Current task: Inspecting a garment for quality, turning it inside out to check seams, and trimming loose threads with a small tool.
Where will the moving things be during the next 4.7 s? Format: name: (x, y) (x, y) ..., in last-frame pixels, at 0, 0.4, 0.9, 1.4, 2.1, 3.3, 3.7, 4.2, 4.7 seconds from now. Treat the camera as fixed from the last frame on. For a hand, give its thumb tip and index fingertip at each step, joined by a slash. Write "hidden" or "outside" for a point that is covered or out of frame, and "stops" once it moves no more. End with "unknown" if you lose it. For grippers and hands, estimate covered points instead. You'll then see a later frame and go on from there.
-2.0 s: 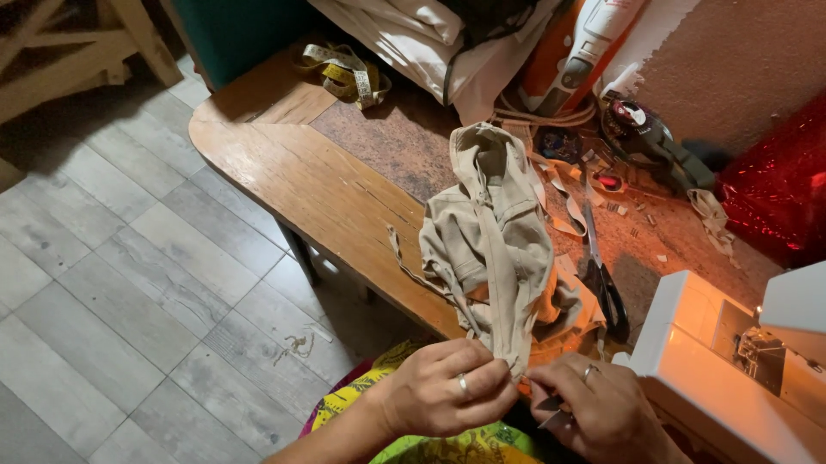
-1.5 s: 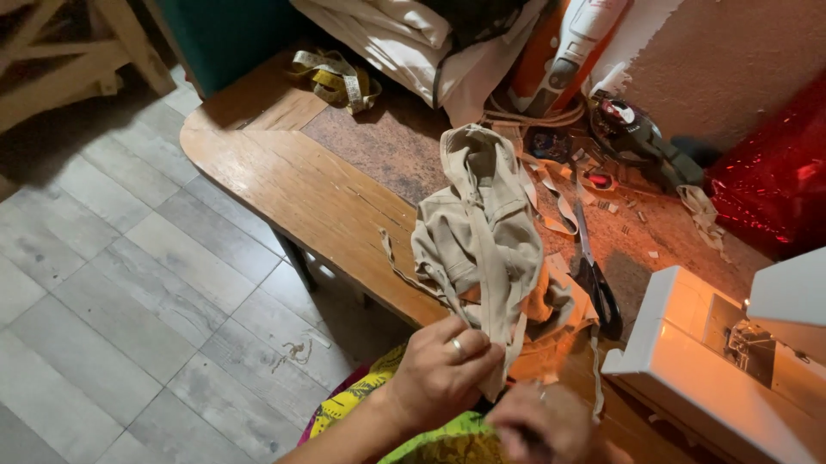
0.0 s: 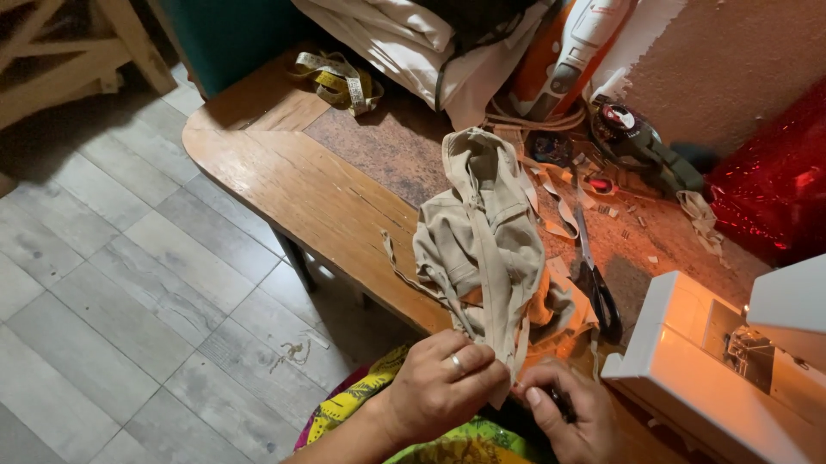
small dark thread snips: (560, 401) (551, 374) (554, 377) (557, 381) (548, 403) hidden (544, 387) (530, 410) (519, 428)
left hand: (508, 378)/(504, 370) (497, 363)/(495, 359) (466, 338)/(472, 334) (474, 361)/(473, 353) (481, 361)/(479, 357) (473, 340)/(472, 332) (481, 351)/(481, 348) (502, 423)/(494, 353) (478, 381)/(477, 374)
right hand: (531, 388)/(520, 391) (521, 375)/(510, 379) (537, 374)/(523, 371) (505, 375)/(506, 346) (520, 381)/(507, 359) (518, 373)/(502, 365) (498, 364)/(497, 354) (503, 381)/(496, 375) (519, 405)/(478, 402)

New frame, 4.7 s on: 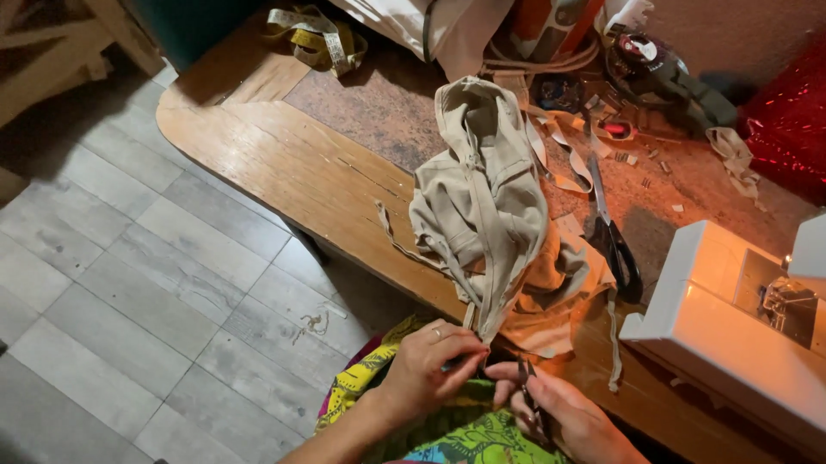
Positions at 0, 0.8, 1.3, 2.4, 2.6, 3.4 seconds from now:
small dark thread snips: (532, 397) (508, 385) hidden hidden hidden (525, 326)
left hand: (485, 354)/(483, 347) (481, 362)/(478, 359) (427, 351)/(424, 360) (461, 355)/(439, 372) (479, 350)/(470, 330) (465, 314)/(467, 326)
right hand: (531, 374)/(489, 371) (500, 359)/(492, 392) (511, 394)/(509, 423) (502, 342)/(492, 342) (485, 330)/(491, 332) (485, 319)/(477, 307)

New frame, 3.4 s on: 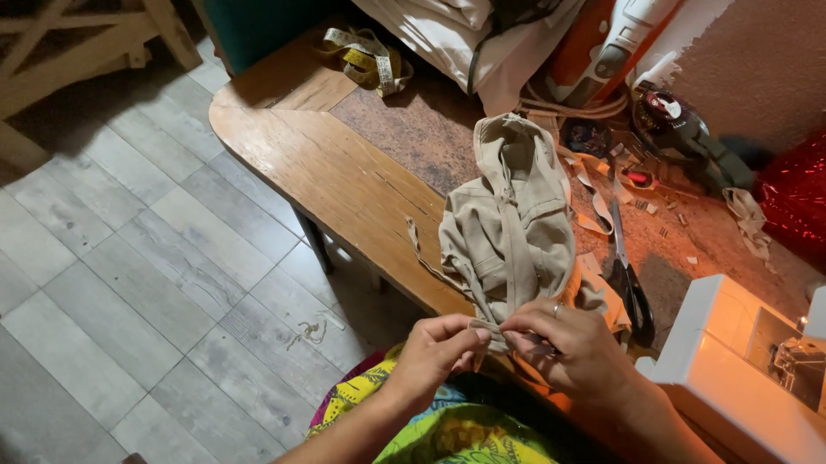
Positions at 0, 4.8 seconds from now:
beige garment: (516, 238) (507, 221)
left hand: (487, 333)/(488, 345) (480, 304)/(474, 306)

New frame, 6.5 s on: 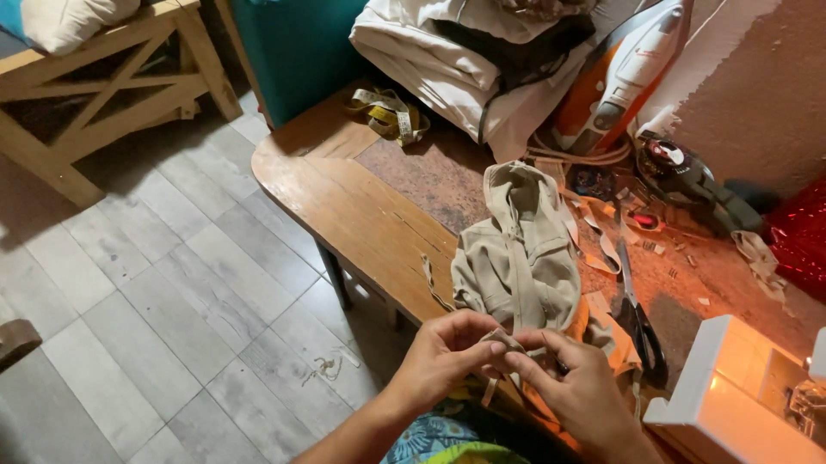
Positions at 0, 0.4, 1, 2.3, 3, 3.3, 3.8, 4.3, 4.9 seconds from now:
small dark thread snips: (555, 365) (550, 366) (546, 370) (566, 458) (574, 456) (590, 401) (604, 435) (557, 378) (562, 381)
left hand: (500, 344)/(500, 335) (500, 332)/(499, 334) (501, 351)/(500, 345) (514, 420)/(517, 421) (527, 399)/(523, 402) (528, 381)/(523, 389) (505, 375)/(503, 372) (499, 373)/(499, 363) (494, 357)/(494, 359)
right hand: (507, 356)/(504, 343) (510, 352)/(508, 360) (509, 358)/(506, 362) (536, 427)/(538, 404) (535, 438)/(533, 440) (556, 396)/(549, 401) (547, 433)/(572, 417) (515, 372)/(506, 362) (517, 372)/(518, 354)

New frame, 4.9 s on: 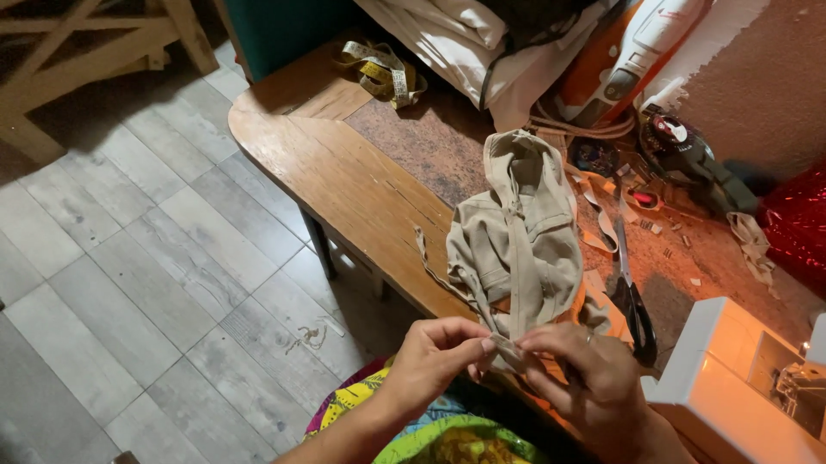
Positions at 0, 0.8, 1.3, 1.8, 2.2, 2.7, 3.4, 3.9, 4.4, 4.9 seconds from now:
beige garment: (523, 249) (520, 248) (521, 248) (520, 248) (520, 248) (522, 247) (523, 249) (531, 255) (531, 258) (533, 273)
small dark thread snips: (568, 371) (567, 358) (565, 360) (556, 363) (553, 366) (555, 399) (569, 385) (628, 405) (724, 290) (587, 176)
left hand: (494, 343)/(493, 345) (499, 350)/(497, 355) (502, 346)/(500, 350) (502, 347)/(503, 351) (501, 348)/(499, 351) (487, 333)/(488, 338) (467, 379)/(473, 369) (497, 314)/(505, 296) (537, 339)/(520, 322) (525, 207)/(505, 223)
right hand: (519, 361)/(522, 342) (519, 353)/(528, 328) (512, 353)/(522, 332) (510, 355)/(519, 337) (521, 350)/(537, 339) (506, 400)/(517, 387) (523, 379)/(515, 362) (573, 389)/(567, 376) (675, 257)/(662, 285) (534, 184)/(548, 193)

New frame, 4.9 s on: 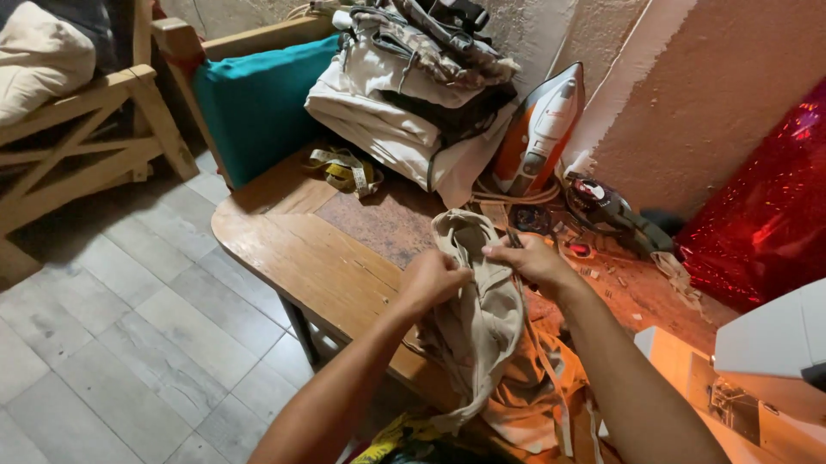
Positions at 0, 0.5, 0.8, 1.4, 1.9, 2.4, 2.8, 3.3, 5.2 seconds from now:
beige garment: (488, 329) (500, 336) (504, 332) (518, 335) (521, 383) stops
small dark thread snips: (515, 241) (590, 307) (579, 321) (612, 390) (580, 402) (551, 413) (573, 413) outside hidden
left hand: (473, 272)/(459, 287) (402, 269)/(399, 283) (437, 291)/(436, 296) (487, 237)/(486, 245) (520, 337)/(526, 342) (494, 326)/(481, 338) (491, 325)/(480, 339) (489, 325)/(480, 338) (493, 329)/(488, 333)
right hand: (474, 252)/(488, 258) (571, 313)/(575, 302) (547, 325)/(567, 316) (581, 379)/(580, 335) (563, 440)/(558, 417) (502, 409)/(526, 390) (547, 391)/(542, 402) outside/(562, 441) outside

